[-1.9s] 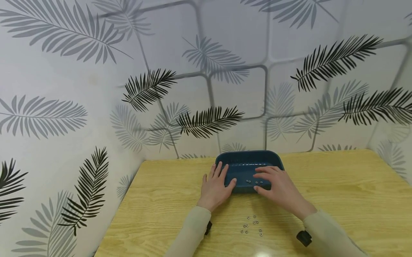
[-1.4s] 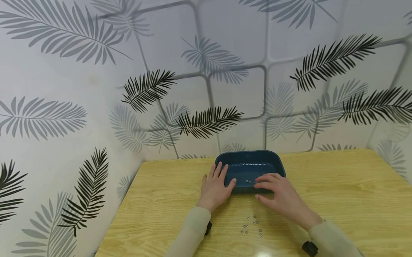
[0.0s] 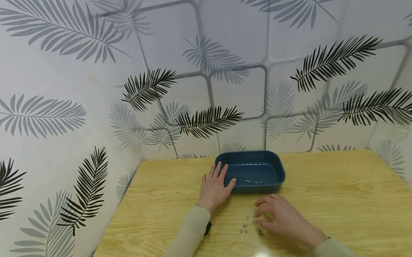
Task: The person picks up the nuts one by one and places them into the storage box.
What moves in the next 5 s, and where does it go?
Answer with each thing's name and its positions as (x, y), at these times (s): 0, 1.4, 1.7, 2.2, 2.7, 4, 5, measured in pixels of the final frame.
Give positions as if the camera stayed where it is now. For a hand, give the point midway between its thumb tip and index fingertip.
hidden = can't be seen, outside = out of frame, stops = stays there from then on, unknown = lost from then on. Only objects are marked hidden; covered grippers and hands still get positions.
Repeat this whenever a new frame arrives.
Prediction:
small silver hex nut: (259, 230) (259, 230) (259, 230) (257, 231) (256, 229) (255, 209) (253, 187)
right hand: (254, 213) (254, 225) (253, 225) (252, 225) (254, 221) (252, 204) (251, 184)

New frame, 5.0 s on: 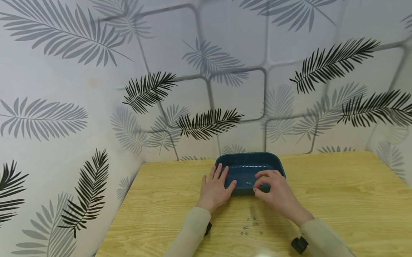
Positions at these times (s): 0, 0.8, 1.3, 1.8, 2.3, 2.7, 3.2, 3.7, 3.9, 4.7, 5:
small silver hex nut: (254, 188) (251, 175) (249, 168) (248, 167) (251, 172) (250, 174) (251, 178) stops
right hand: (251, 185) (249, 171) (247, 166) (246, 163) (249, 169) (249, 168) (250, 167) (250, 170) (251, 171) (254, 186) (254, 192)

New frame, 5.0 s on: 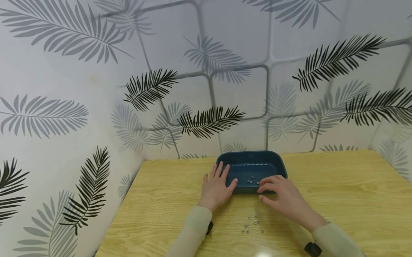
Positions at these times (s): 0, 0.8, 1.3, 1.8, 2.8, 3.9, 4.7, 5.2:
small silver hex nut: (263, 231) (263, 231) (263, 231) (263, 231) (263, 231) (262, 231) (259, 226) (260, 219)
right hand: (255, 191) (261, 203) (262, 216) (260, 224) (257, 225) (258, 224) (258, 219) (257, 211)

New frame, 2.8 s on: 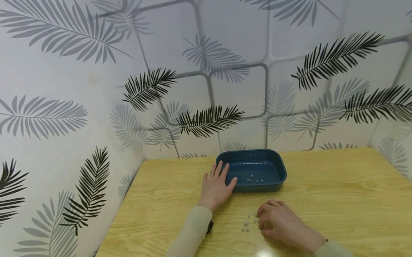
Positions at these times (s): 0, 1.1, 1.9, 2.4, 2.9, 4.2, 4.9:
small silver hex nut: (261, 230) (261, 229) (259, 224) (260, 218) (259, 207) (254, 184) (252, 173)
right hand: (257, 223) (258, 223) (258, 217) (257, 210) (255, 201) (252, 180) (250, 169)

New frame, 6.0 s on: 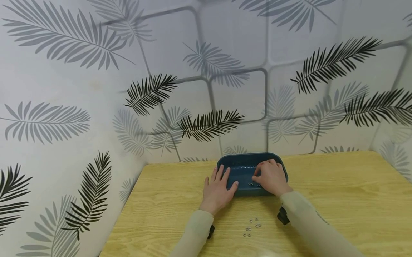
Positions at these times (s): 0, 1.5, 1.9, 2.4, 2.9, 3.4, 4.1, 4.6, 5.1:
right hand: (251, 174) (252, 175) (253, 179) (254, 186) (256, 194) (256, 205) (257, 215) (257, 216) (255, 217)

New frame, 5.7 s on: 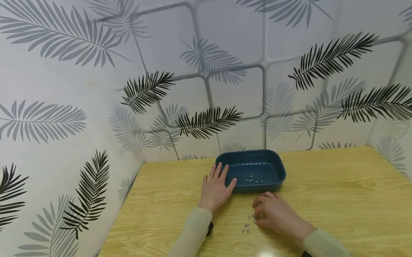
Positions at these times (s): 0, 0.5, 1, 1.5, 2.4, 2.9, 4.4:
small silver hex nut: (257, 221) (257, 220) (256, 221) (256, 218) (254, 210) (254, 200) (253, 177)
right hand: (252, 214) (253, 214) (253, 214) (253, 212) (252, 204) (251, 195) (251, 174)

